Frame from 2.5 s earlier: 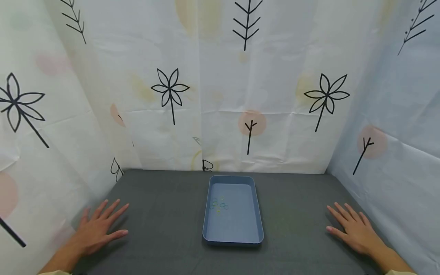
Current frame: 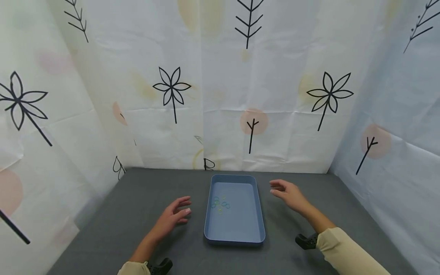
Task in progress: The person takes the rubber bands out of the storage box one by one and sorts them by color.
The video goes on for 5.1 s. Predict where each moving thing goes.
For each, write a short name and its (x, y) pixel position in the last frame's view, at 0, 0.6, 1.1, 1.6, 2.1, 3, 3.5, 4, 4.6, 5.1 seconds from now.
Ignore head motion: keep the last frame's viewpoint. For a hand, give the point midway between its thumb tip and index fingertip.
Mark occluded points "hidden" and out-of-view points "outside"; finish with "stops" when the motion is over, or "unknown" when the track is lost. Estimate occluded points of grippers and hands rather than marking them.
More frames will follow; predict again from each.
left hand: (188, 204) (197, 199) (201, 202) (205, 206) (207, 209) stops
right hand: (270, 187) (252, 180) (241, 180) (233, 186) (227, 197) (226, 204) stops

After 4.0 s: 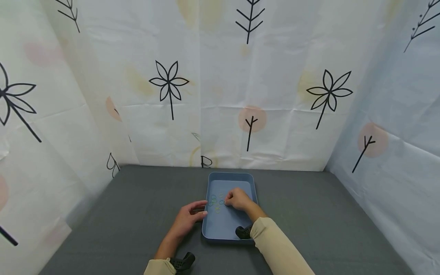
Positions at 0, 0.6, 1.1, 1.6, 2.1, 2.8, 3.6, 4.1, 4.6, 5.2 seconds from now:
small blue rubber band: (225, 204) (226, 204) (225, 204) (228, 199) (242, 190) (262, 189) (267, 198) stops
right hand: (225, 205) (225, 205) (226, 204) (228, 200) (241, 190) (263, 190) (268, 198) (268, 199) (267, 198) (268, 193)

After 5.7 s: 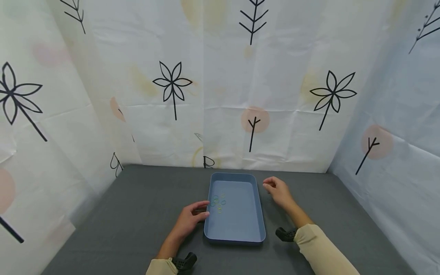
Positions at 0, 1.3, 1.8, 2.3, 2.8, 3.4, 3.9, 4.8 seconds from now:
small blue rubber band: (223, 202) (223, 202) (223, 202) (224, 202) (224, 202) (226, 201) (231, 196) (252, 191)
right hand: (263, 185) (230, 196) (225, 200) (224, 202) (224, 203) (226, 201) (231, 195) (253, 190)

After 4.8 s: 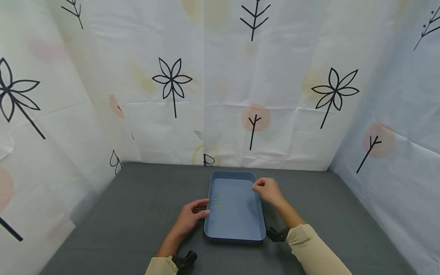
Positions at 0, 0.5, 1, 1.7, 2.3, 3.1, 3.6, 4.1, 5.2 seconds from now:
small blue rubber band: (252, 189) (262, 195) (268, 201) (271, 203) stops
right hand: (253, 189) (264, 195) (269, 202) (273, 204) (273, 204) (272, 200) (265, 188) (251, 185) (228, 194)

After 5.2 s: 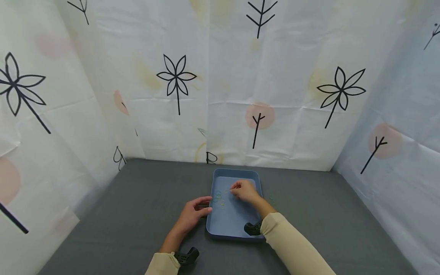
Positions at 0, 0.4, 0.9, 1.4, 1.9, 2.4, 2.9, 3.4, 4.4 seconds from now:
small blue-green rubber band: (221, 197) (221, 197) (221, 197) (220, 198) (219, 197) (222, 194) (231, 190) (239, 189) (264, 196)
right hand: (230, 192) (223, 194) (219, 195) (219, 197) (220, 198) (222, 194) (230, 190) (238, 188) (266, 197)

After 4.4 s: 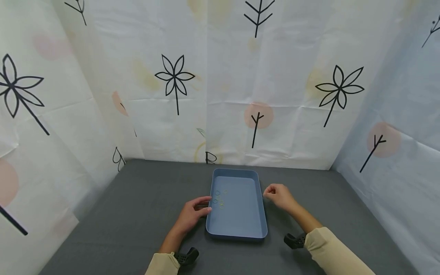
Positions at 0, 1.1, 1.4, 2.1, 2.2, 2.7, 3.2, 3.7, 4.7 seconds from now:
small blue-green rubber band: (263, 196) (275, 207) stops
right hand: (265, 196) (276, 208) (276, 208) (275, 208) (275, 208) (270, 194) (250, 188) (233, 189) (216, 198)

